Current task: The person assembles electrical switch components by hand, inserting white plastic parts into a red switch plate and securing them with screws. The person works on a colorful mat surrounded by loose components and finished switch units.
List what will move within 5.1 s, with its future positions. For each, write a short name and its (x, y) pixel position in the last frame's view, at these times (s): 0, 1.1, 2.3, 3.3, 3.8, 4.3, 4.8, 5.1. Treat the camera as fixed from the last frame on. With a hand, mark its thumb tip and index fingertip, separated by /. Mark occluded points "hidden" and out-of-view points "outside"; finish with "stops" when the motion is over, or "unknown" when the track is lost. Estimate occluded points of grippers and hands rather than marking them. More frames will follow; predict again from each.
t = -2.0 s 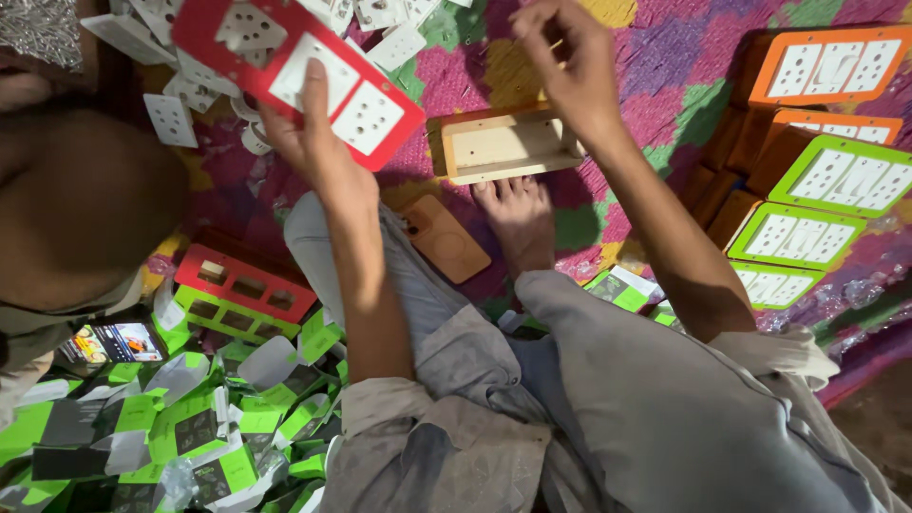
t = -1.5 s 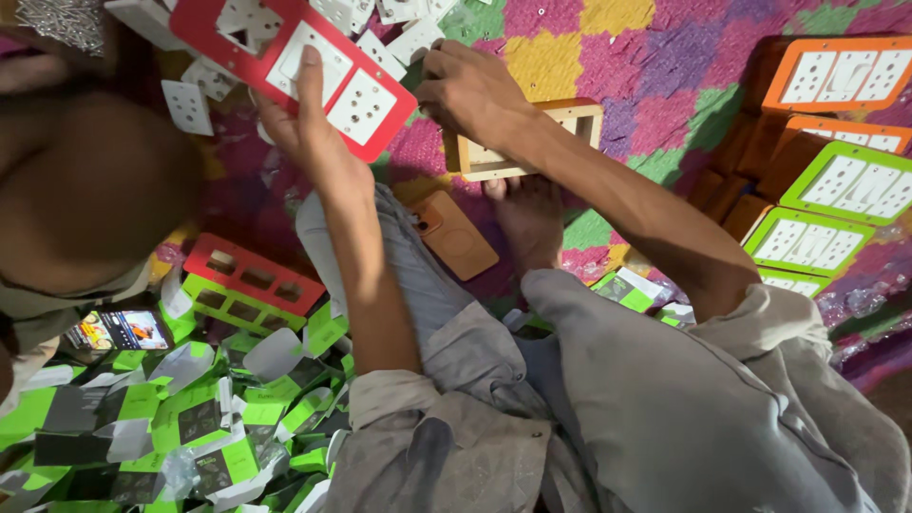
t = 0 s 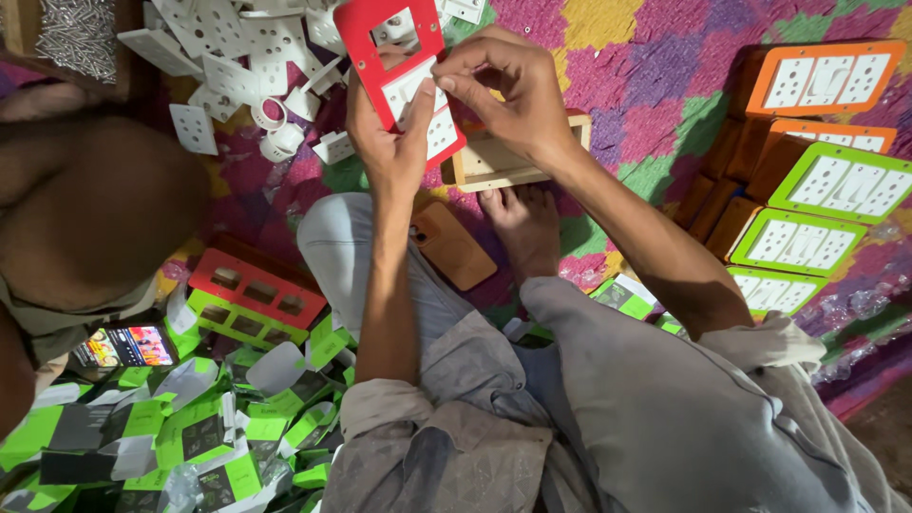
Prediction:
red switch plate: (400, 78) (426, 41) (276, 56) (379, 62) (447, 61) (461, 50) stops
left hand: (426, 85)/(406, 64) (485, 105)/(412, 45) (244, 99)/(253, 43) (340, 86)/(346, 29) (429, 91)/(429, 44) (446, 100)/(440, 50) (453, 100)/(449, 51) (454, 98)/(448, 50)
right hand: (446, 83)/(443, 73) (459, 115)/(462, 79) (483, 57)/(483, 42) (488, 47)/(497, 44) (479, 54)/(473, 42) (478, 48)/(482, 43) (481, 49)/(487, 46) (481, 50)/(492, 41)

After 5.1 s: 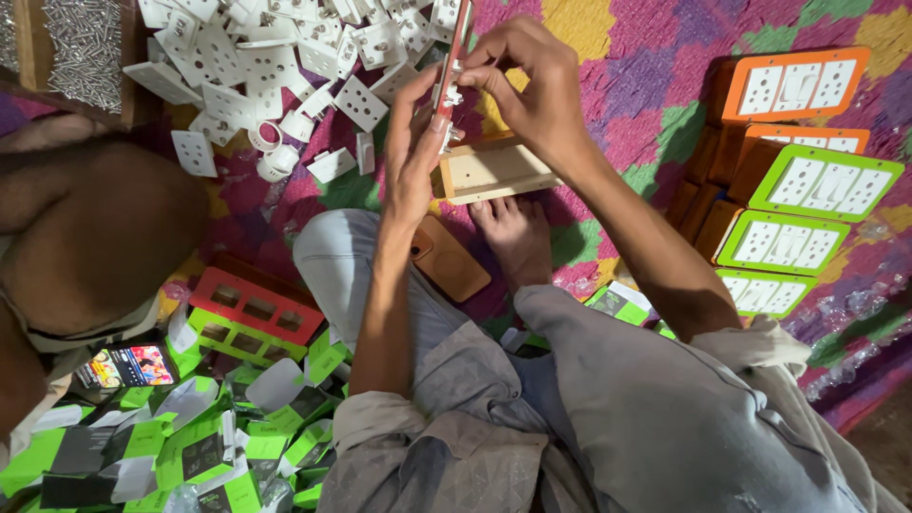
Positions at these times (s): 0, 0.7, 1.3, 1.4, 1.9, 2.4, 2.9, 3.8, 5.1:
red switch plate: (450, 68) (450, 70) (473, 84) (474, 83) (477, 86) (473, 88) (462, 90) (465, 94) (465, 97)
left hand: (440, 116)/(434, 72) (444, 118)/(433, 72) (461, 124)/(455, 80) (463, 126)/(459, 82) (462, 126)/(459, 84) (458, 126)/(458, 84) (419, 125)/(432, 82) (420, 127)/(442, 86) (454, 138)/(449, 92)
right hand: (464, 70)/(473, 62) (464, 80)/(467, 63) (480, 59)/(487, 50) (484, 51)/(491, 42) (484, 60)/(490, 37) (478, 71)/(488, 40) (463, 132)/(456, 74) (463, 140)/(457, 78) (472, 89)/(482, 70)

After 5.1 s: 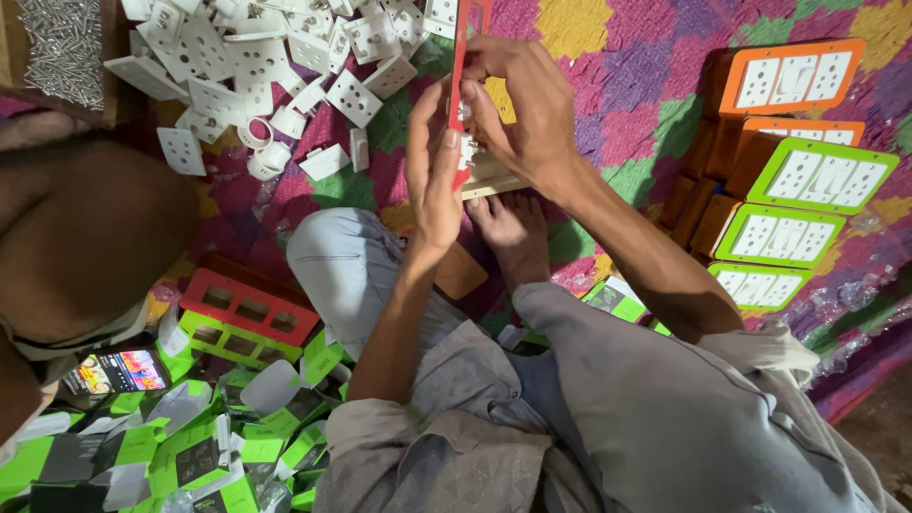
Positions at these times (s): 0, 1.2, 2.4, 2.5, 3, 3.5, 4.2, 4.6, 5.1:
left hand: (450, 133)/(445, 86) (455, 133)/(447, 85) (460, 133)/(454, 83) (466, 134)/(456, 86) (476, 141)/(456, 87) (460, 135)/(444, 86) stops
right hand: (468, 83)/(479, 63) (466, 69)/(480, 58) (471, 73)/(493, 55) (481, 67)/(499, 57) (479, 74)/(491, 57) (472, 92)/(476, 74) (466, 90)/(474, 73) (465, 92)/(478, 64) (469, 89)/(476, 74)

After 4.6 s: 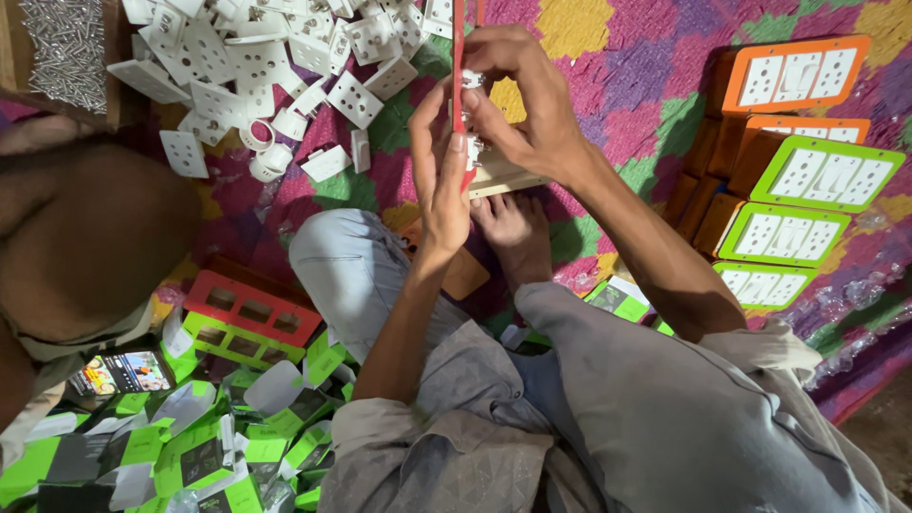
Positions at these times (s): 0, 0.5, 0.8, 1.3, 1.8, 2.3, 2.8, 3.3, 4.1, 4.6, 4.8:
red switch plate: (460, 91) (463, 90) (466, 91) (469, 91) (476, 82) (471, 79) stops
left hand: (456, 139)/(445, 88) (455, 139)/(446, 90) (456, 140)/(446, 90) (454, 139)/(448, 90) (452, 119)/(454, 74) (448, 109)/(449, 68) (446, 106)/(448, 65) (447, 105)/(451, 63) (448, 108)/(456, 68) (448, 116)/(455, 69) (446, 117)/(452, 73)
right hand: (465, 93)/(478, 64) (469, 90)/(477, 74) (471, 89)/(480, 63) (468, 93)/(476, 68) (474, 80)/(478, 62) (465, 77)/(475, 59) (464, 76)/(472, 58) (465, 71)/(475, 55) (473, 77)/(481, 62) stops

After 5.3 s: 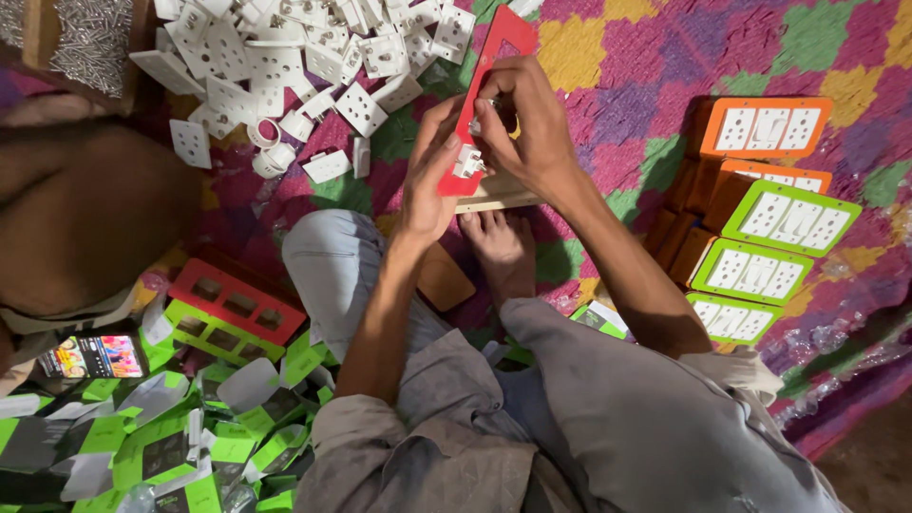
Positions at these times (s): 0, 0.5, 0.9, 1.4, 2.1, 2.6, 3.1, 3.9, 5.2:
red switch plate: (480, 103) (488, 99) (458, 112) (446, 132) (436, 146) (468, 176) (461, 153) (455, 152) (452, 154)
white socket module: (383, 56) (383, 56) (383, 56) (383, 56) (383, 56) (381, 54) (517, 78) (482, 130) (479, 133)
left hand: (452, 141)/(463, 102) (490, 160)/(468, 96) (459, 132)/(376, 70) (438, 122)/(401, 121) (467, 165)/(429, 103) (490, 188)/(470, 159) (483, 177)/(459, 119) (479, 170)/(453, 106) (480, 173)/(452, 105)
right hand: (482, 103)/(493, 89) (539, 62)/(532, 62) (519, 102)/(522, 88) (498, 125)/(500, 110) (488, 54)/(484, 61) (403, 60)/(379, 30) (510, 104)/(518, 54) (502, 162)/(477, 109) (477, 147)/(508, 123)

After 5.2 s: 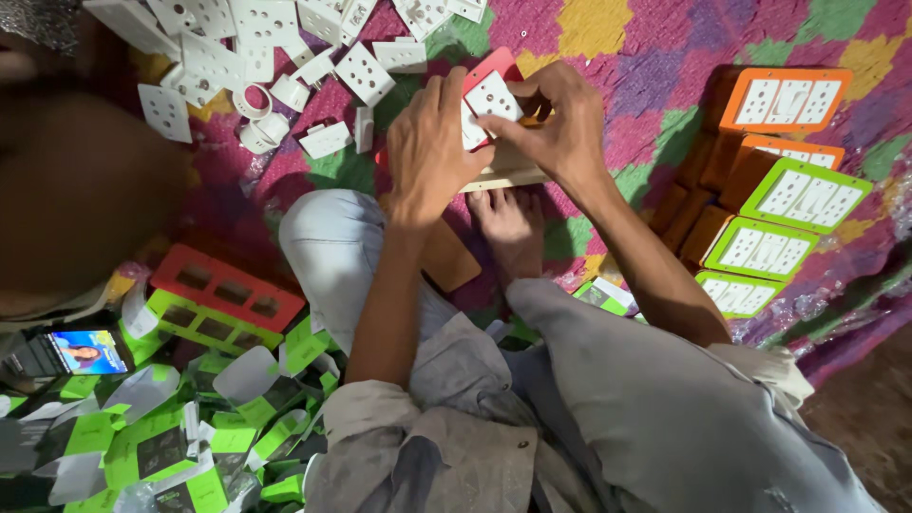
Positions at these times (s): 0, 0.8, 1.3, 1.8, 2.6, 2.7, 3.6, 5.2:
red switch plate: (459, 125) (516, 162) (518, 186) (516, 172) (500, 142) (499, 142) (499, 140) (433, 97)
white socket module: (493, 103) (552, 159) (556, 189) (554, 168) (532, 132) (531, 132) (532, 128) hidden
left hand: (488, 146)/(460, 70) (552, 196)/(536, 120) (546, 185)/(546, 162) (548, 197)/(534, 148) (539, 161)/(506, 102) (534, 164)/(508, 105) (524, 174)/(509, 105) (451, 89)/(422, 46)
right hand: (487, 118)/(521, 91) (556, 39)/(550, 37) (426, 119)/(425, 104) (482, 88)/(478, 80) (551, 120)/(550, 113) (553, 120)/(552, 116) (538, 127)/(537, 115) (605, 47)/(594, 55)

